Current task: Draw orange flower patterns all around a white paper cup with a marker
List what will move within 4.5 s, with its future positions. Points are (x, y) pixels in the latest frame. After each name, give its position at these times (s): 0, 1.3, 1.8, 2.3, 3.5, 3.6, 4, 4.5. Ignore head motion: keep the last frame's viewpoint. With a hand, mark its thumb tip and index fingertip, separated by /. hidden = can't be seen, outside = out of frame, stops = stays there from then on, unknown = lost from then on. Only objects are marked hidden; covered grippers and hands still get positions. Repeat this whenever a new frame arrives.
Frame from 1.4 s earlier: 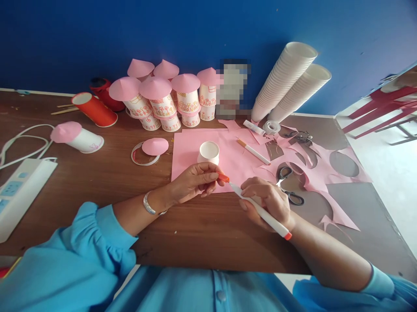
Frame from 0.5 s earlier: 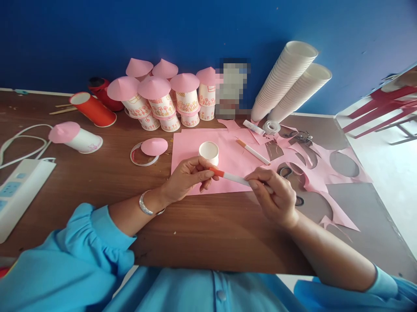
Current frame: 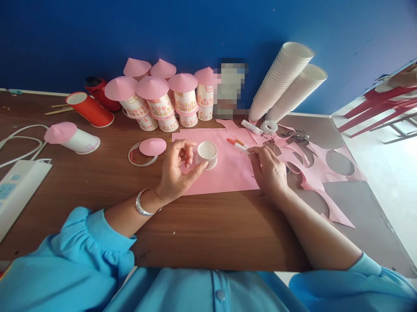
white marker with orange end: hidden (239, 176) (248, 174) (249, 173) (253, 164) (252, 161) (245, 171) (261, 174)
orange marker cap: (239, 142) (211, 178) (215, 175) (213, 175) hidden hidden (187, 151) (187, 151)
left hand: (208, 165)/(196, 147) (215, 181)/(217, 176) (218, 179)/(209, 168) (213, 177)/(207, 170) (213, 169)/(210, 146) (212, 169)/(214, 153) (221, 181)/(215, 158) (220, 178)/(212, 157)
right hand: (251, 155)/(247, 153) (239, 177)/(238, 177) (250, 171)/(237, 170) (259, 165)/(245, 165) (240, 170)/(242, 163) (234, 177)/(242, 166) (234, 177)/(236, 171) (252, 171)/(246, 171)

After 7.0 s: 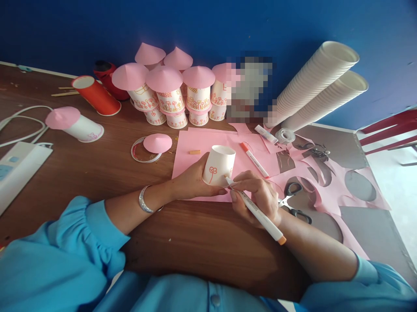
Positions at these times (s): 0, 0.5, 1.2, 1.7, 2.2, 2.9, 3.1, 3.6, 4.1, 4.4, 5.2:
white paper cup with flower drawings: (220, 165) (219, 164) (218, 164) (219, 164) (219, 164) (217, 162) (215, 160) (217, 157) (213, 158) (216, 157) (217, 160)
white marker with orange end: (256, 211) (256, 212) (257, 214) (256, 211) (256, 211) (265, 209) (262, 198) (253, 203) (263, 202) (263, 202) (260, 203)
left hand: (231, 193)/(222, 165) (230, 193)/(221, 164) (230, 195)/(222, 164) (230, 196)/(222, 164) (231, 195)/(222, 164) (227, 192)/(223, 160) (223, 189)/(222, 160) (219, 181)/(223, 154) (220, 182)/(221, 163) (215, 180)/(222, 156) (216, 182)/(223, 161)
right hand: (233, 190)/(232, 190) (233, 190)/(232, 192) (233, 191)/(232, 193) (232, 190)/(231, 192) (233, 188)/(230, 191) (238, 190)/(240, 190) (238, 183)/(244, 178) (233, 191)/(234, 182) (238, 187)/(242, 181) (237, 185)/(241, 187) (235, 183)/(239, 186)

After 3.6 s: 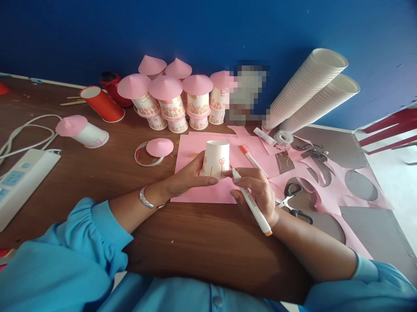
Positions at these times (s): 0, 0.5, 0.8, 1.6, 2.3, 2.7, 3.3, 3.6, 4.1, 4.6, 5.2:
white marker with orange end: (251, 202) (261, 201) (261, 201) (258, 202) (256, 206) (266, 196) (242, 178) (249, 178) (259, 206) (254, 201) (253, 200)
left hand: (219, 182)/(222, 156) (219, 183)/(221, 165) (215, 181)/(222, 159) (216, 183)/(223, 164) (215, 182)/(223, 164) (213, 181)/(222, 162) (229, 196)/(226, 157) (221, 186)/(223, 158) (213, 177)/(219, 159) (215, 180)/(219, 160) (216, 181)/(220, 161)
right hand: (232, 191)/(233, 182) (237, 188)/(240, 181) (236, 186)/(240, 187) (234, 184)/(238, 187) (231, 188)/(233, 190) (241, 186)/(239, 178) (220, 184)/(229, 159) (221, 184)/(240, 152) (239, 191)/(238, 189) (234, 187)/(237, 188) (234, 184)/(235, 187)

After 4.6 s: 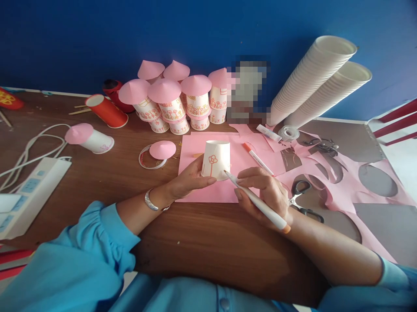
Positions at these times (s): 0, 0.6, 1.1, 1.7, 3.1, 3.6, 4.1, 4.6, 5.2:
white marker with orange end: (257, 202) (257, 200) (269, 194) (248, 174) (263, 218) (255, 210) (252, 208) (254, 212) (251, 173)
left hand: (217, 181)/(221, 160) (218, 181)/(222, 161) (214, 179)/(220, 155) (228, 200)/(227, 154) (219, 181)/(221, 159) (224, 182)/(223, 161) (226, 184)/(222, 162) (224, 184)/(222, 163) (212, 185)/(229, 167)
right hand: (237, 187)/(239, 189) (236, 185)/(237, 188) (246, 191)/(241, 175) (224, 182)/(235, 153) (240, 199)/(230, 188) (234, 190)/(233, 192) (233, 188)/(232, 191) (233, 192)/(231, 197) (221, 187)/(235, 150)

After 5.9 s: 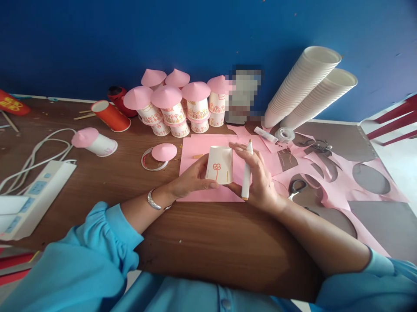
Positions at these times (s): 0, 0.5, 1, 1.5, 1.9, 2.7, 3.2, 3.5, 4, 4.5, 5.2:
white paper cup with flower drawings: (220, 165) (220, 165) (215, 161) (218, 162) (212, 153) (216, 166) stops
white marker with orange end: (248, 171) (246, 172) (265, 184) (262, 202) (271, 187) (246, 174) (261, 200) (258, 201) stops
left hand: (219, 186)/(224, 158) (222, 188)/(227, 157) (216, 181)/(221, 157) (221, 183)/(221, 160) (199, 161)/(221, 160) (220, 187)/(225, 163) (225, 185)/(222, 162) (227, 187)/(222, 163) stops
right hand: (223, 182)/(235, 150) (221, 183)/(232, 152) (252, 183)/(245, 156) (236, 188)/(239, 190) (251, 179)/(245, 171) (222, 186)/(231, 156) (237, 188)/(238, 187) (235, 187)/(236, 189) stops

